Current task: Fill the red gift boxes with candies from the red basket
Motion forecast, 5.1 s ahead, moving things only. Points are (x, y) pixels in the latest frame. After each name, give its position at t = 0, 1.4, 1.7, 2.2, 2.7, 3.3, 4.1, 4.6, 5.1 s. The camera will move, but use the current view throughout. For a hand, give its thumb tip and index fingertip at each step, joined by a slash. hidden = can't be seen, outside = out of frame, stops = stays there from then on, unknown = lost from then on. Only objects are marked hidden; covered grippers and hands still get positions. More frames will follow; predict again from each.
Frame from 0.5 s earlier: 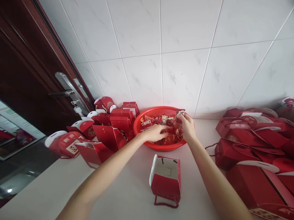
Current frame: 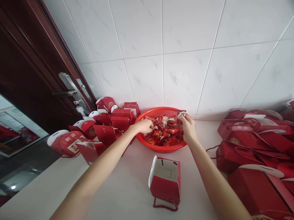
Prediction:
bunch of dark red candy packets: (182, 116) (189, 113) (189, 113) (188, 113) (187, 114) (188, 115) stops
yellow wrapped candy: hidden hidden hidden (176, 125) (175, 123) (175, 119) (175, 121) (175, 123) (171, 120)
left hand: (151, 130)/(153, 133) (174, 127)/(177, 129) (179, 134)/(180, 132) (172, 125)/(176, 124) (172, 123)/(176, 121) (171, 120)/(173, 117) (173, 122)/(174, 118) (171, 123)/(175, 120) (168, 125)/(173, 124)
right hand: (178, 116)/(179, 117) (184, 116)/(186, 117) (184, 116)/(187, 117) (184, 115)/(186, 117) (181, 117)/(184, 118) (181, 119)/(185, 117) (181, 120)/(185, 117) (182, 118)/(187, 117) (182, 117)/(187, 118)

